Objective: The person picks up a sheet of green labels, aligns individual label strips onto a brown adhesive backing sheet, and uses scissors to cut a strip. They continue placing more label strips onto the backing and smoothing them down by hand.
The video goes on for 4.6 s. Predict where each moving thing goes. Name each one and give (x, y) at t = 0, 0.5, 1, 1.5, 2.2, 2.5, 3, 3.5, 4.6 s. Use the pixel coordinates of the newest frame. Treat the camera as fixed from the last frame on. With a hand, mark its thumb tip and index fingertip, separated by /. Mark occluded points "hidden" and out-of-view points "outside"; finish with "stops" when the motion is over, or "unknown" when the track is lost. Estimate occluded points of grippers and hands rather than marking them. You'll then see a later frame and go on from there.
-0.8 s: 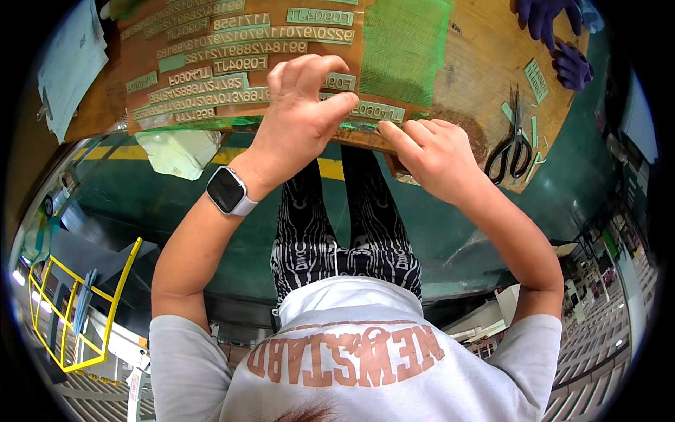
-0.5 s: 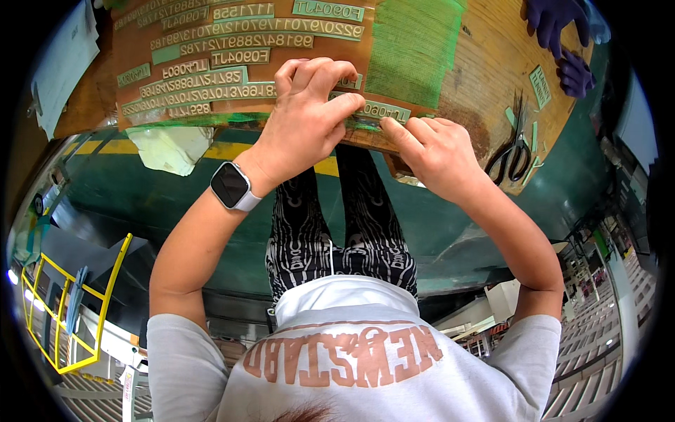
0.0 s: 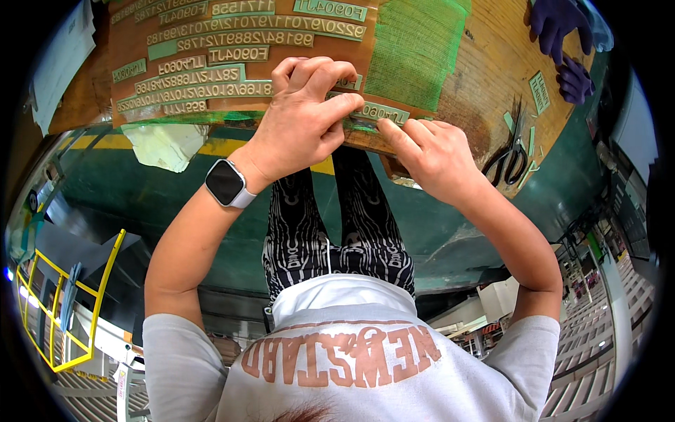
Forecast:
brown backing sheet with labels and green mesh edge: (266, 59) (266, 59) (266, 59) (266, 59) (266, 59) (266, 59) (275, 54) (278, 52) (274, 56)
green label strip: (382, 112) (382, 112) (382, 112) (382, 112) (382, 112) (382, 112) (391, 117) (396, 116) (373, 115)
small craft knife blade: (367, 124) (367, 124) hidden hidden (487, 116) (500, 119) stops
left hand: (334, 120)/(355, 105) (340, 128)/(355, 104) (340, 127)/(355, 105) (337, 126)/(350, 105) (346, 127)/(354, 112) (367, 129)/(372, 120) (386, 132)/(387, 122) (394, 136)/(393, 127) (388, 145)/(381, 139)
right hand: (402, 151)/(386, 124) (399, 148)/(384, 121) (416, 146)/(401, 124) (439, 151)/(426, 129) (489, 132)/(492, 117) (431, 142)/(444, 120) (417, 116)/(422, 110) (418, 117)/(414, 118) (403, 139)/(396, 124)

